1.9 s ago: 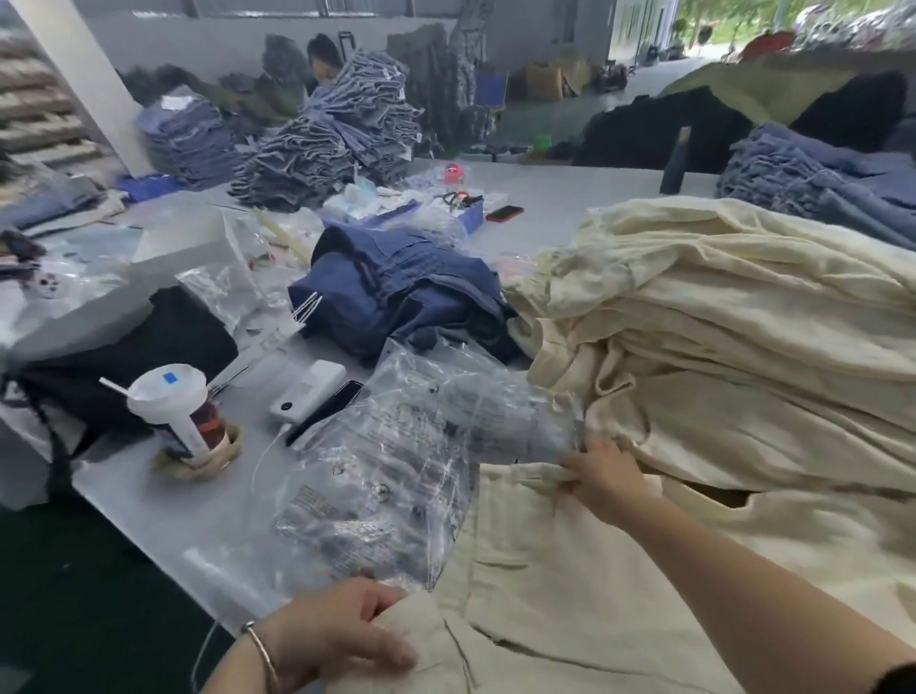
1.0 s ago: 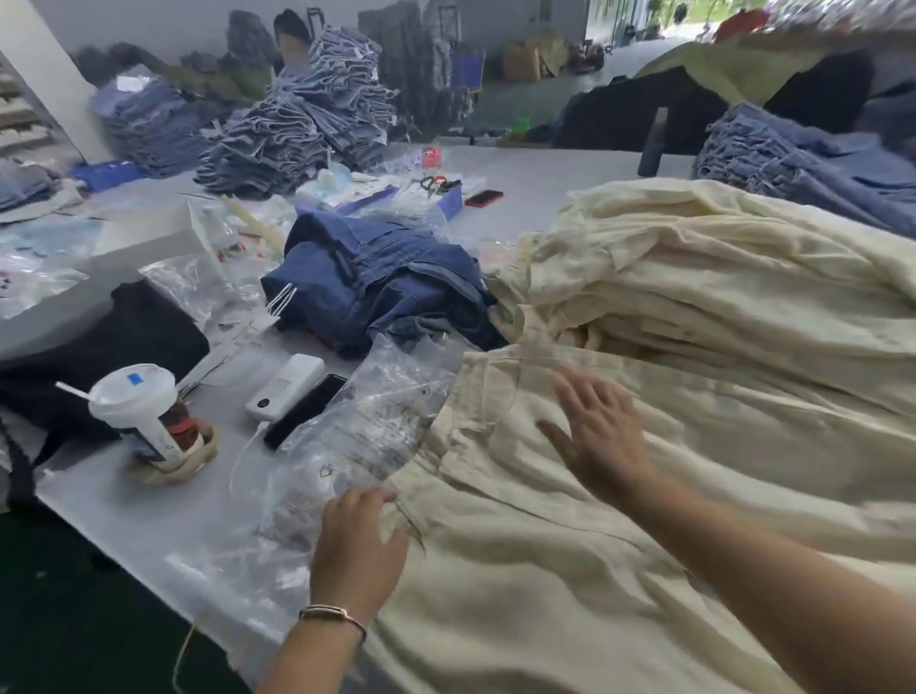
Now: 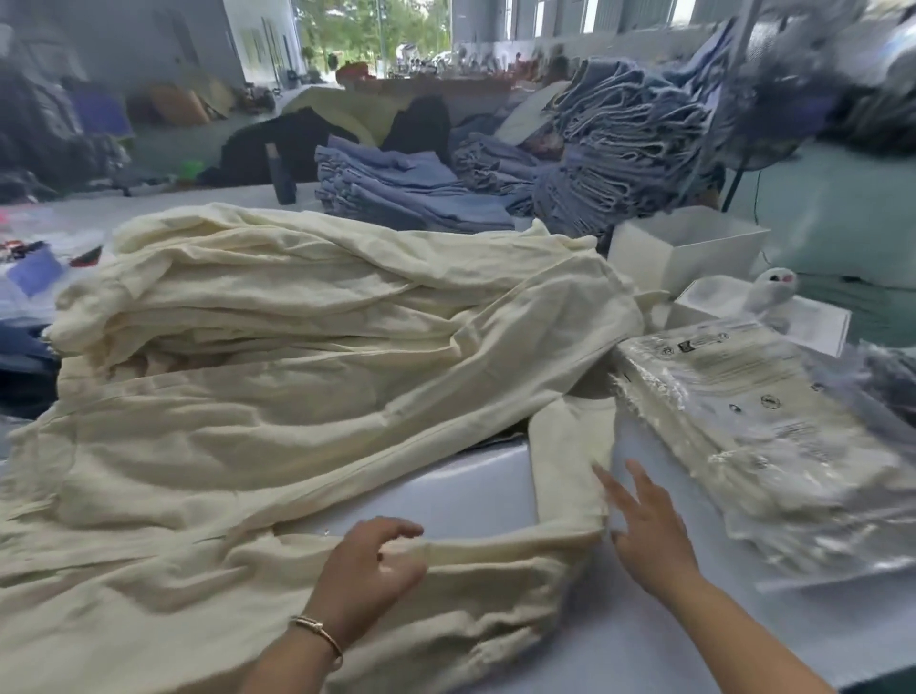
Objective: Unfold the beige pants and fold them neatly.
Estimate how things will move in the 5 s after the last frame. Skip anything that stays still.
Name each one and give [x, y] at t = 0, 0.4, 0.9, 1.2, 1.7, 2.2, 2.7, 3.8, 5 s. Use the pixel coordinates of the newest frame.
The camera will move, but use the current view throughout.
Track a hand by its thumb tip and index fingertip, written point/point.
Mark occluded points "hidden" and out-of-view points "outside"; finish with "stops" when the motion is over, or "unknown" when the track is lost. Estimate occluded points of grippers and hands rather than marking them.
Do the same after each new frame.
beige pants: [301, 486] [330, 500] [323, 497] [365, 492] [435, 482] [416, 473] [383, 485] [402, 462] [361, 495]
left hand: [421, 564]/[425, 533] [480, 575]/[448, 593] [481, 619]/[473, 607] [474, 550]/[439, 550] [397, 480]/[399, 481] [416, 467]/[400, 447] [492, 534]/[451, 488] [367, 471]/[365, 480] [12, 492]/[14, 482]
right hand: [613, 522]/[599, 459] [622, 468]/[628, 470] [590, 479]/[571, 476] [666, 398]/[704, 399] [817, 342]/[785, 330] [680, 352]/[664, 324] [620, 482]/[627, 439] [599, 322]/[599, 318] [339, 445]/[339, 422]

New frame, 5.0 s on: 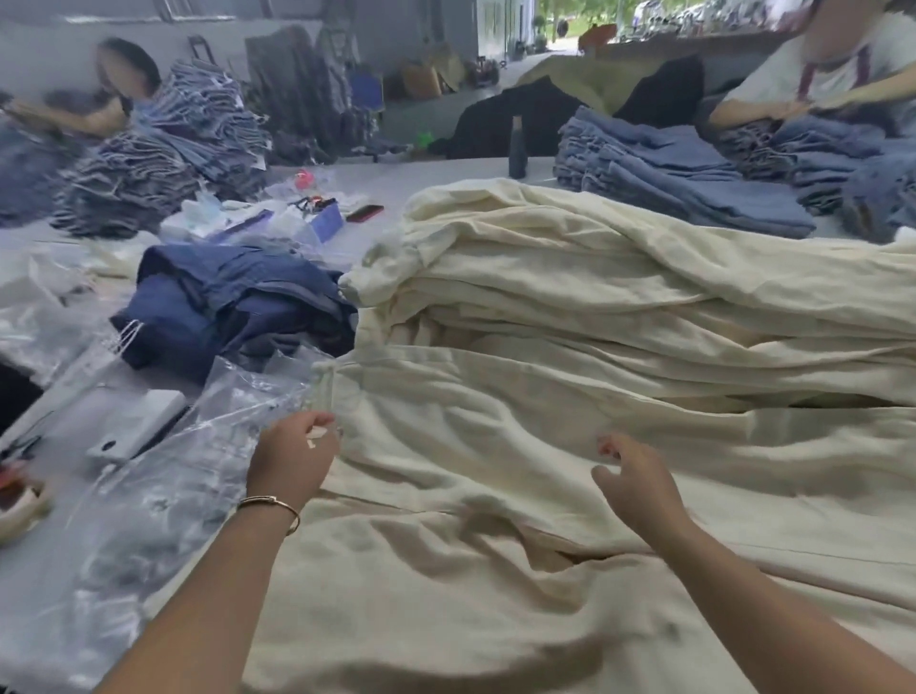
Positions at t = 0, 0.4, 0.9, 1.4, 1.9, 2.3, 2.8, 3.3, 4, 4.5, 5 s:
beige pants: [615, 537] [586, 514] [583, 534] outside [654, 690] [629, 668] [638, 670] [696, 675] [734, 669] [838, 680] outside
left hand: [332, 429]/[332, 419] [364, 381]/[359, 349] [301, 388]/[313, 386] [167, 590]/[172, 579] [171, 655]/[195, 631] [224, 652]/[256, 630] [330, 555]/[334, 545] [375, 566]/[366, 565] outside/[891, 510] [883, 486]/[897, 504] outside
right hand: [599, 471]/[597, 442] [613, 416]/[618, 376] [654, 380]/[658, 383] [767, 690]/[745, 680] outside outside outside/[733, 687] outside outside outside outside

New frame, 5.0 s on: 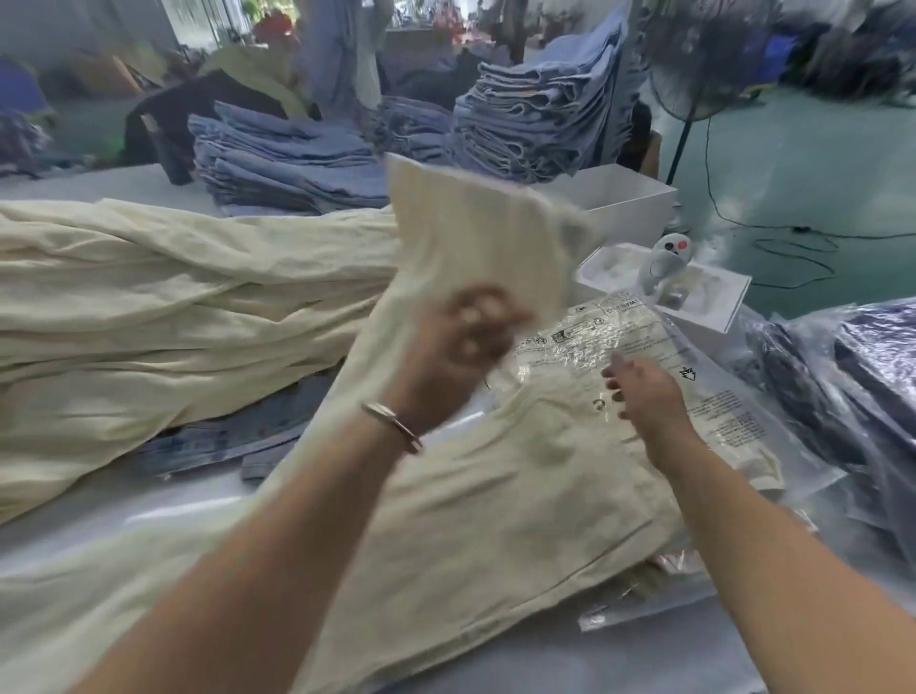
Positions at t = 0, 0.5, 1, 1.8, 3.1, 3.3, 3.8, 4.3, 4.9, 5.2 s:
beige pants: [372, 551] [329, 560] [305, 591] [286, 582] [225, 627] [185, 633] outside [92, 670] outside outside
left hand: [507, 340]/[530, 331] [460, 580]/[458, 517] [487, 645]/[488, 609] [376, 607]/[341, 540] outside outside [127, 595]/[198, 615] [123, 620]/[142, 593] outside outside
right hand: [610, 348]/[600, 372] [627, 409]/[627, 416] [610, 445]/[646, 462] [637, 472]/[648, 460] [635, 468]/[650, 468] [610, 433]/[631, 418] [116, 672]/[155, 611] [420, 541]/[458, 504] [135, 693]/[150, 607] outside/[95, 615]

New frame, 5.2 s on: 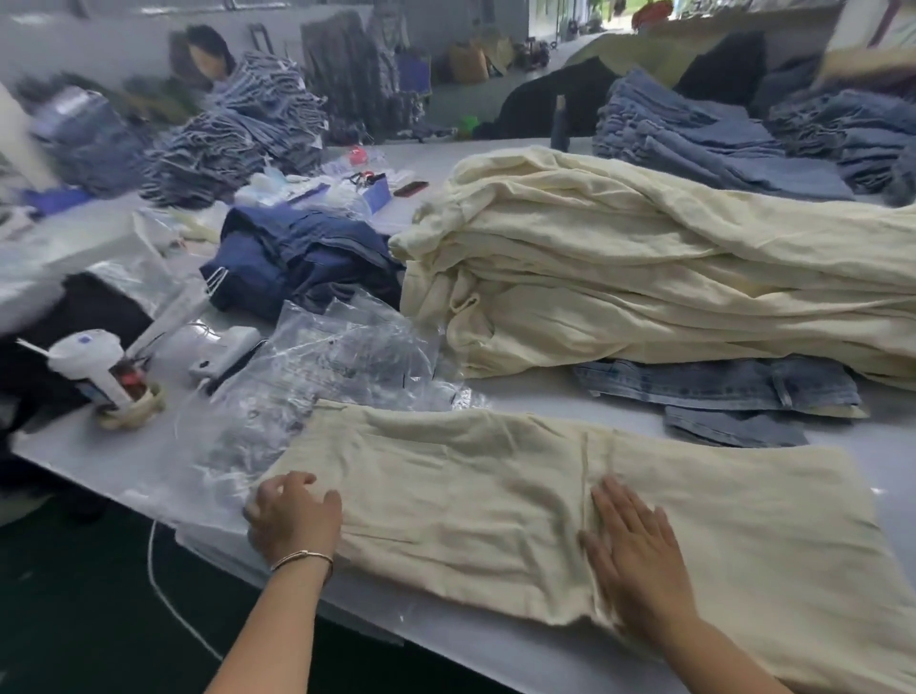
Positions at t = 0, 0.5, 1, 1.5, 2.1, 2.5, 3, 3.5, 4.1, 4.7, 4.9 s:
beige pants: [572, 522] [566, 520] [650, 527] [748, 534] [706, 550] [706, 550] [706, 550] [706, 550] [706, 550] [703, 534] [706, 538]
clear plastic bag: [308, 393] [308, 393] [308, 393] [308, 393] [308, 393] [308, 393] [326, 434] [332, 419] [512, 445] [526, 451] [524, 458]
left hand: [326, 493]/[315, 482] [310, 476]/[263, 490] [572, 405]/[563, 361] [672, 468]/[661, 458] [632, 524]/[612, 478] [494, 502]/[487, 458] [327, 537]/[338, 519] [376, 460]/[373, 460] [583, 517]/[587, 514] [606, 527]/[581, 514] [594, 522]/[574, 522]
right hand: [588, 525]/[598, 476] [586, 532]/[598, 488] [691, 430]/[632, 435] [893, 525]/[885, 485] [763, 566]/[754, 535] [703, 560]/[683, 523] [597, 517]/[602, 503] [601, 510]/[604, 496] [630, 472]/[622, 490] [679, 487]/[665, 424] [675, 493]/[677, 460]

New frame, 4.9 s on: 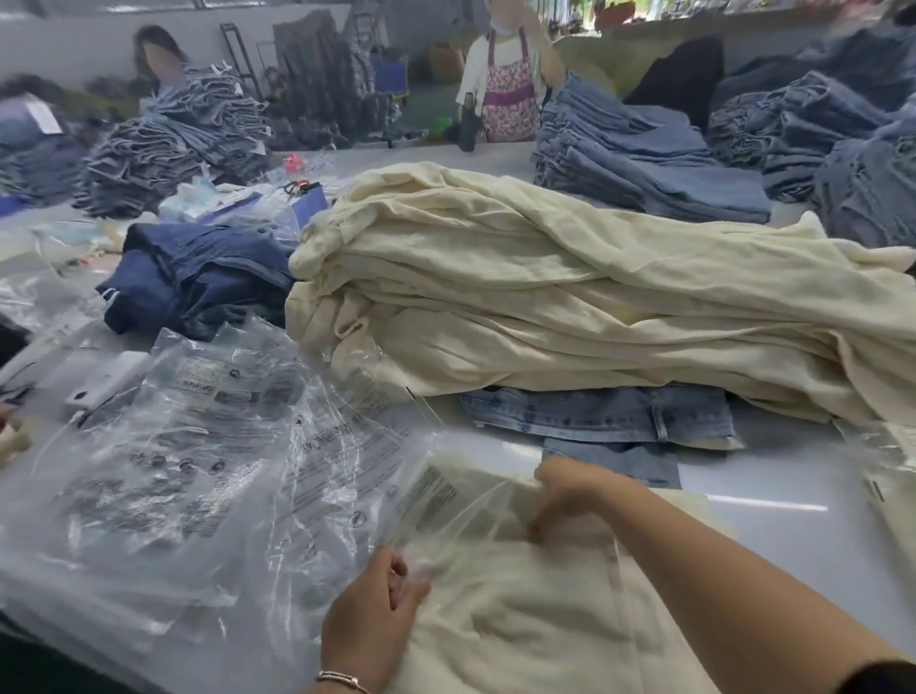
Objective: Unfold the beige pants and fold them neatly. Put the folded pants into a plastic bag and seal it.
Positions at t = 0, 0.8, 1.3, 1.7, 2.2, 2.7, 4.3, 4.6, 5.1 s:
beige pants: [558, 587] [536, 633] [525, 541] [440, 633] [488, 642] [425, 625] hidden hidden hidden
clear plastic bag: [379, 501] [314, 483] [347, 518] [293, 477] [336, 428] [424, 357] hidden [577, 471] [549, 491]
left hand: [429, 577]/[404, 579] [368, 524]/[358, 508] [380, 591]/[355, 619] [307, 471]/[322, 476] [355, 529]/[372, 527] [288, 462]/[315, 406] [384, 543]/[379, 504] [372, 617]/[393, 609] [393, 552]/[400, 500]
right hand: [528, 538]/[542, 499] outside/[508, 642] [546, 572]/[517, 478] [418, 658]/[436, 537] [419, 596]/[449, 507] [435, 566]/[424, 567] unknown

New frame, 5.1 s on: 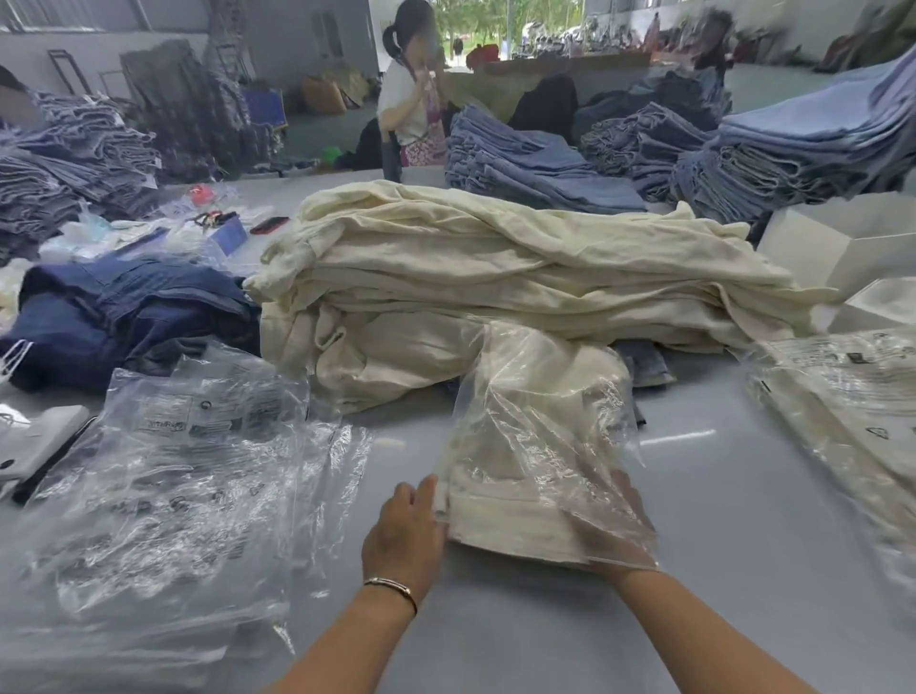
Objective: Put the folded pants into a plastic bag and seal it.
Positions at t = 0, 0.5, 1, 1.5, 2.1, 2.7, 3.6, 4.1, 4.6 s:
beige pants: hidden [531, 486] [541, 496] [536, 505] [539, 506] [521, 507] [644, 482] outside outside
clear plastic bag: [544, 444] [545, 500] [540, 504] [532, 514] [534, 515] [511, 516] [650, 481] outside outside
left hand: [439, 514]/[433, 470] [419, 608]/[409, 604] [420, 601]/[411, 604] [394, 645]/[398, 653] [395, 640]/[383, 649] [356, 622]/[344, 632] [625, 483]/[630, 476] outside [742, 451]/[741, 462]

